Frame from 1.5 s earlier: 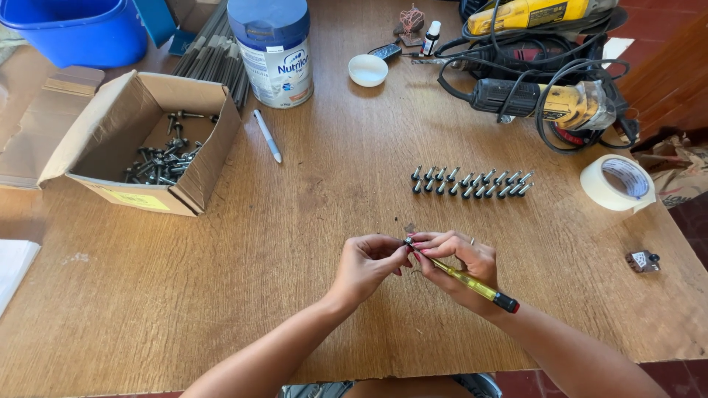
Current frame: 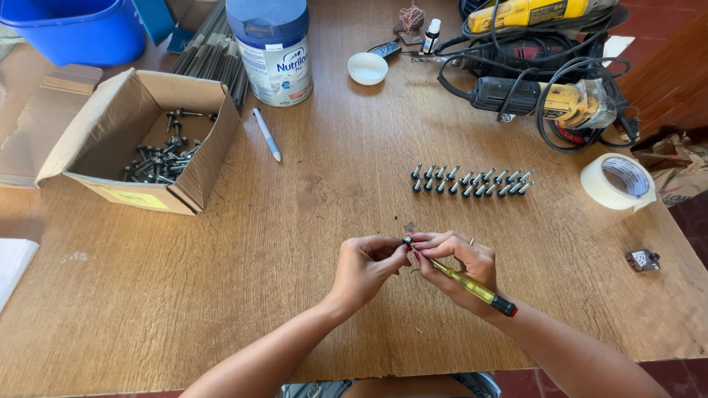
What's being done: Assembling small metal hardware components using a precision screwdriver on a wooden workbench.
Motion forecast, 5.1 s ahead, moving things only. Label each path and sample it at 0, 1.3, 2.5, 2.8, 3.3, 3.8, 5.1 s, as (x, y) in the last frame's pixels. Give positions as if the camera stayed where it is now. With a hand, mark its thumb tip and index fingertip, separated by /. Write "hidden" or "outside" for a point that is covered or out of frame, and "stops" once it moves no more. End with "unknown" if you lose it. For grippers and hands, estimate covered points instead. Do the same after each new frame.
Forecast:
yellow-handled screwdriver with black and red cap: (466, 282) (471, 280) (471, 275) (472, 274) (472, 275) (474, 274) (472, 268)
left hand: (408, 250)/(410, 248) (411, 252)/(419, 249) (411, 252)/(420, 259) (410, 250)/(417, 263) (410, 246)/(420, 260) stops

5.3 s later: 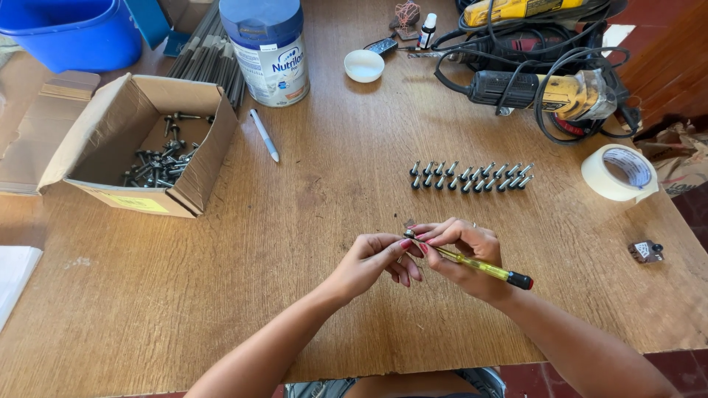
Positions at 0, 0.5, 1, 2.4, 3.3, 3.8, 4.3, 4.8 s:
left hand: (408, 242)/(421, 254) (407, 242)/(420, 249) (407, 240)/(416, 246) (407, 245)/(412, 242) (410, 249)/(410, 243) (408, 242)/(416, 242) (409, 244)/(415, 245) (411, 247)/(422, 253)

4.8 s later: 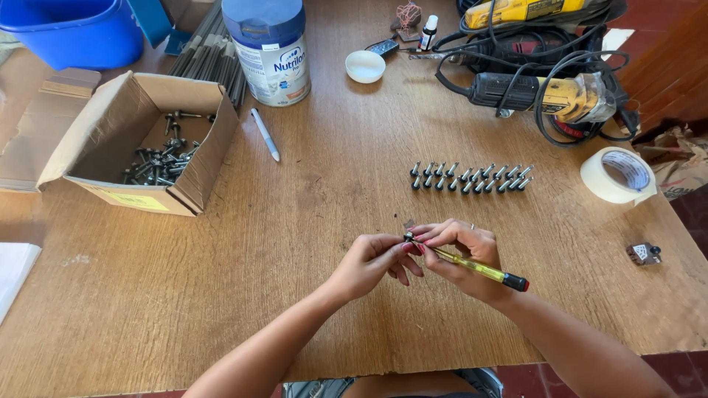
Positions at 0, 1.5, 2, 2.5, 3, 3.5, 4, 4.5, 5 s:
metal screw with black washer: (407, 240) (404, 245) (402, 248) (404, 254) (404, 253) (403, 246) (403, 252) (406, 248) (402, 246)
left hand: (411, 247)/(423, 253) (408, 255)/(414, 244) (411, 254)/(415, 248) (411, 251)/(417, 247) (409, 250)/(419, 247) (410, 251)/(411, 241) (407, 252)/(410, 242) (409, 245)/(417, 238) (410, 249)/(413, 236)

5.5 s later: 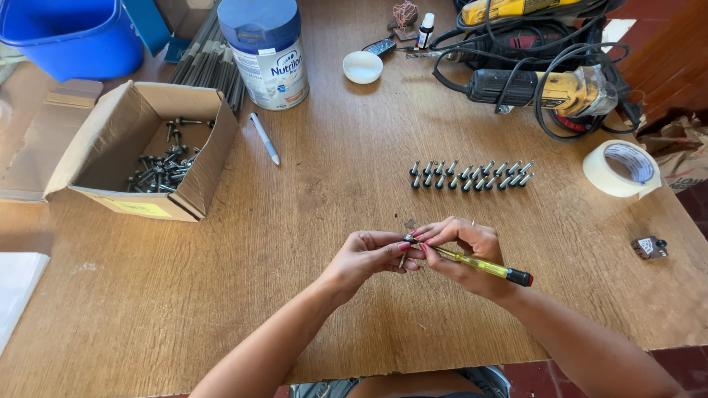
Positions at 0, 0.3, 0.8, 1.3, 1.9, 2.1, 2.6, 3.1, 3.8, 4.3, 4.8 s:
yellow-handled screwdriver with black and red cap: (472, 261) (483, 248) (459, 257) (462, 265) (473, 207) (463, 211) (493, 211) (482, 226) (473, 233) stops
metal screw with black washer: (406, 250) (401, 243) (410, 252) (409, 249) (409, 195) (400, 198) stops
left hand: (408, 245)/(418, 238) (403, 237)/(415, 228) (408, 246)/(412, 218) (412, 247)/(415, 250) (412, 186)/(424, 197) (404, 193)/(414, 203) (402, 197)/(411, 206) (407, 202)/(414, 206) (408, 204)/(413, 204) (405, 204)/(404, 198) (405, 206)/(403, 204)
right hand: (417, 250)/(429, 249) (433, 236)/(441, 233) (418, 239)/(409, 231) (421, 244)/(417, 235) (419, 185)/(415, 172) (413, 187)/(408, 178) (436, 192)/(440, 178) (417, 213)/(426, 204) (411, 211)/(422, 210) stops

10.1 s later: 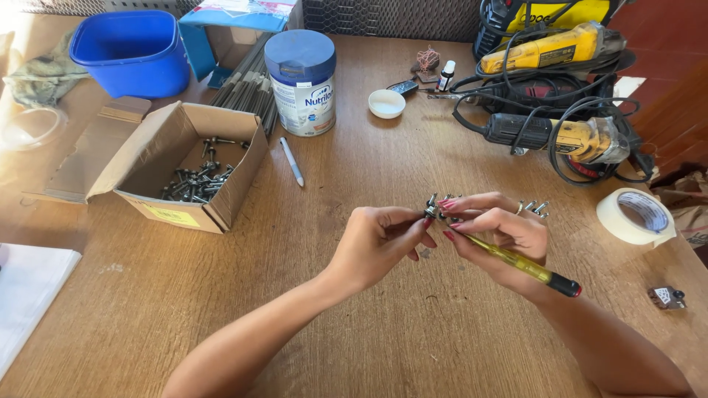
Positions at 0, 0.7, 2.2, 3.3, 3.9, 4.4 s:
metal screw with black washer: (429, 216) (431, 221) (437, 234) (431, 232) (431, 235) (432, 240)
left hand: (426, 227)/(434, 220) (426, 233)/(441, 226) (440, 253)/(447, 250) (439, 252)/(435, 245) (436, 248)/(446, 252) (435, 249)/(448, 257)

